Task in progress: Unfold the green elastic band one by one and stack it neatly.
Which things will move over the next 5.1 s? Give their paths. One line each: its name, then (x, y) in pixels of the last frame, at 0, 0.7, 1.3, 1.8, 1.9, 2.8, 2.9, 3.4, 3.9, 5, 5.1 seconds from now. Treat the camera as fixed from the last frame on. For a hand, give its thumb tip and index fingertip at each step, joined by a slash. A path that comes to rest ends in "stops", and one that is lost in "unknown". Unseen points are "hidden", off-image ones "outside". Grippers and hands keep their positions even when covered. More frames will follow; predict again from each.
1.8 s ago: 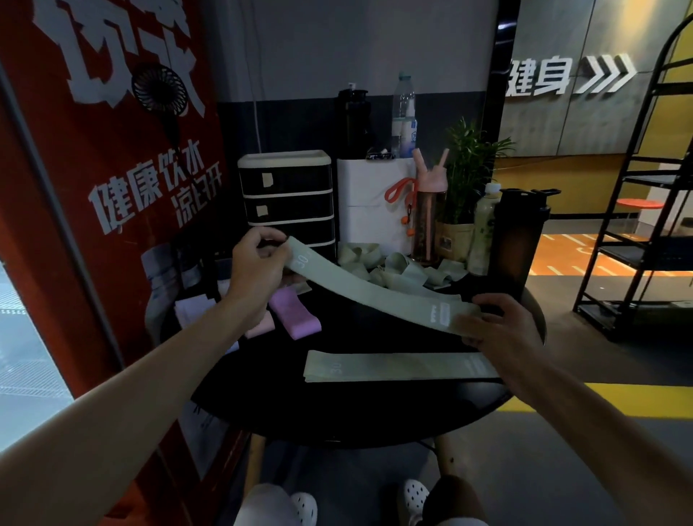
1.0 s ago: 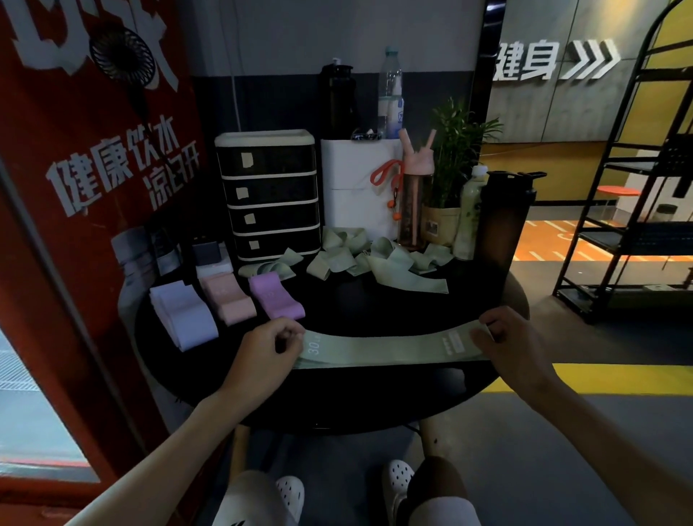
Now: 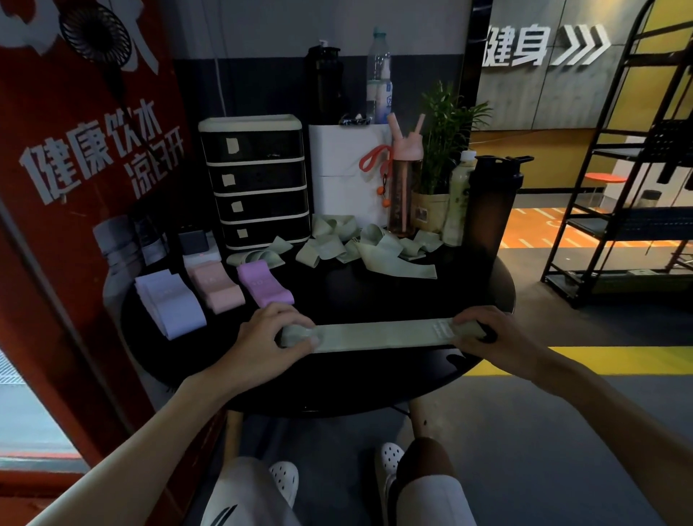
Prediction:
green elastic band: (388, 264) (388, 264) (384, 262) (362, 270) (365, 280) (383, 292) (388, 287) (407, 275) (404, 266) (381, 332) (381, 332)
left hand: (316, 339)/(315, 327) (380, 316)/(372, 304) (380, 316)/(372, 303) (374, 313)/(355, 273) (367, 310)/(356, 272) (360, 300)/(368, 295) (361, 297)/(368, 290) (389, 295)/(383, 288) (344, 289)/(338, 285) (301, 321)/(301, 312) (302, 321)/(302, 313)
right hand: (454, 343)/(451, 325) (424, 281)/(424, 270) (418, 283)/(425, 267) (409, 296)/(395, 293) (409, 307)/(394, 307) (420, 298)/(424, 280) (421, 288)/(426, 255) (457, 249)/(473, 210) (498, 242)/(507, 224) (472, 315)/(467, 314) (471, 315)/(467, 315)

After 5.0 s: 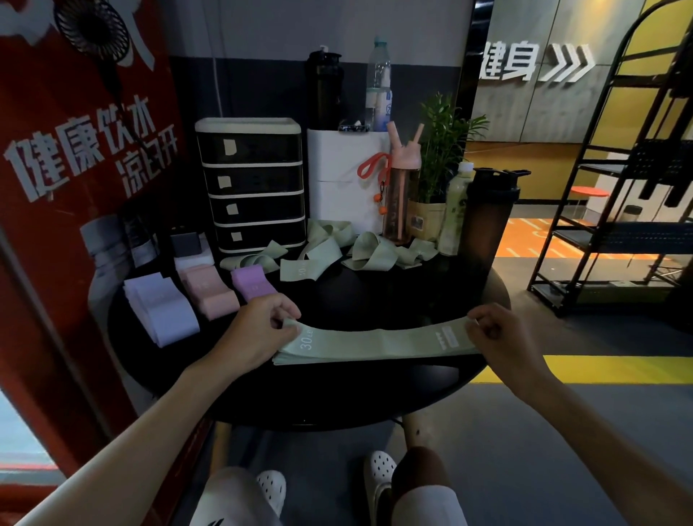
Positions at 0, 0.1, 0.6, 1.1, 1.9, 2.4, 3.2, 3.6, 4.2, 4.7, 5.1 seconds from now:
green elastic band: (381, 343) (381, 342) (381, 343) (366, 345) stops
green elastic band: (317, 259) (317, 259) (317, 259) (317, 259) (317, 259) (323, 254) (338, 238) (344, 222) (337, 248) (359, 252) (355, 217)
left hand: (299, 330)/(299, 320) (299, 329)/(300, 322) (319, 365)/(322, 343) (314, 359)/(318, 343) (297, 270)/(298, 273) (300, 273)/(299, 268) (324, 180)/(328, 174) (341, 163)/(343, 154) (293, 179)/(297, 180) (319, 155)/(321, 154) (360, 118)/(358, 113)
right hand: (469, 326)/(466, 325) (469, 326)/(465, 326) (461, 347)/(449, 336) (408, 338)/(394, 321) (366, 323)/(364, 316) (366, 322)/(364, 317) (370, 313)/(368, 305) (363, 289)/(376, 252) (385, 283)/(400, 304) (417, 297)/(402, 287) (372, 311)/(378, 294)

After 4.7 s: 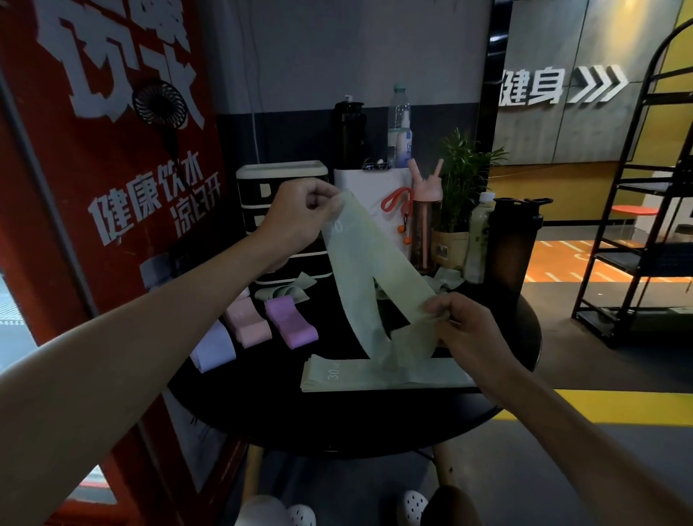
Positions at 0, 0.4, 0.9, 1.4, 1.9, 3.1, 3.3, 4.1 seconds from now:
green elastic band: (379, 284) (374, 253) (380, 254) (392, 292) (410, 370) (404, 369) (403, 369) (398, 367)
left hand: (341, 199)/(343, 198) (376, 167)/(374, 163) (361, 153)/(359, 153) (305, 235)/(310, 231) (325, 347)/(331, 349) (328, 384)/(336, 359) (331, 388)/(337, 362) (312, 304)/(310, 306)
right hand: (438, 327)/(422, 317) (393, 341)/(399, 324) (397, 345)/(398, 336) (476, 317)/(491, 304) (494, 348)/(500, 342) (489, 381)/(476, 358) (489, 383)/(478, 360) (379, 335)/(379, 336)

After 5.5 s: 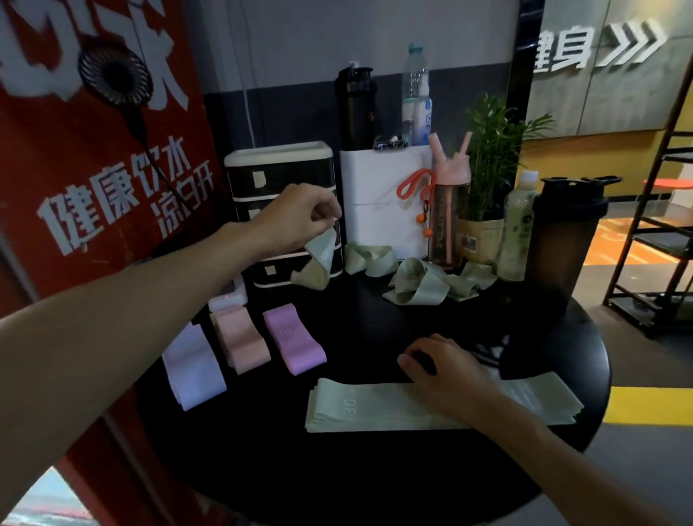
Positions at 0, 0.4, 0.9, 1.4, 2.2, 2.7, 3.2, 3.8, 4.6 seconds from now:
green elastic band: (317, 260) (372, 295) (421, 285) (418, 292) (442, 413) (439, 411) (434, 414) (450, 408) (441, 406)
left hand: (331, 223)/(338, 219) (357, 192)/(368, 186) (390, 204)/(383, 156) (432, 275)/(421, 237) (341, 377)/(342, 354) (337, 362)/(321, 358) (345, 373)/(331, 375) (429, 424)/(429, 394) (438, 359)/(422, 340)
right hand: (397, 356)/(401, 357) (424, 301)/(421, 302) (413, 202)/(414, 210) (448, 137)/(445, 116) (561, 309)/(566, 334) (554, 362)/(568, 392) (543, 378)/(574, 404) (543, 386)/(531, 372) (463, 304)/(461, 292)

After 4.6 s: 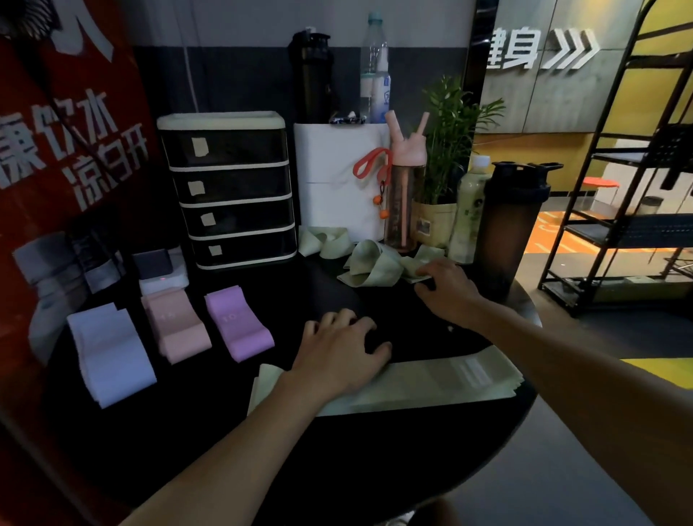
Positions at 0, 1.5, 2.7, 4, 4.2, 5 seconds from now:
green elastic band: (422, 262) (394, 320) (391, 326) (401, 248) (382, 238) (380, 347)
left hand: (389, 340)/(375, 322) (380, 332)/(374, 328) (371, 322)/(372, 317) (336, 120)/(342, 147) (295, 123)/(305, 146) (249, 326)/(264, 317)
right hand: (416, 285)/(414, 274) (407, 324)/(408, 304) (405, 306)/(400, 312) (406, 267)/(406, 248) (417, 288)/(409, 275) (488, 326)/(491, 306)

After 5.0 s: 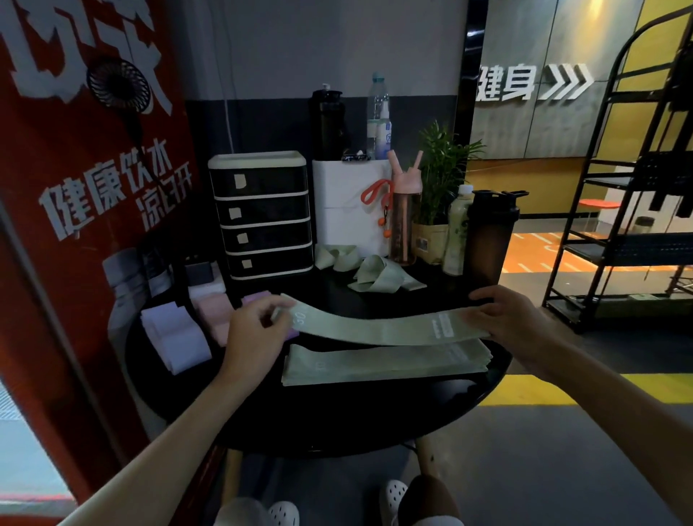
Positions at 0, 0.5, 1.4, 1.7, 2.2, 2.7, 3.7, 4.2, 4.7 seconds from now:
green elastic band: (381, 330) (386, 358) (398, 361) stops
green elastic band: (383, 275) (383, 275) (383, 275) (383, 275) (383, 275) (383, 275) (379, 266) (382, 244) (371, 254)
left hand: (284, 313)/(296, 305) (299, 353)/(307, 348) (383, 375)/(392, 348) (378, 373)/(388, 349) (385, 372)/(393, 345) (396, 337)/(382, 327) (394, 341)/(382, 328) (387, 333)/(380, 335) (388, 264)/(368, 240)
right hand: (464, 315)/(468, 301) (463, 333)/(470, 318) (450, 371)/(445, 350) (449, 370)/(445, 346) (453, 371)/(445, 344) (426, 307)/(427, 301) (417, 283)/(418, 286) (422, 228)/(418, 224) (395, 190)/(392, 187)

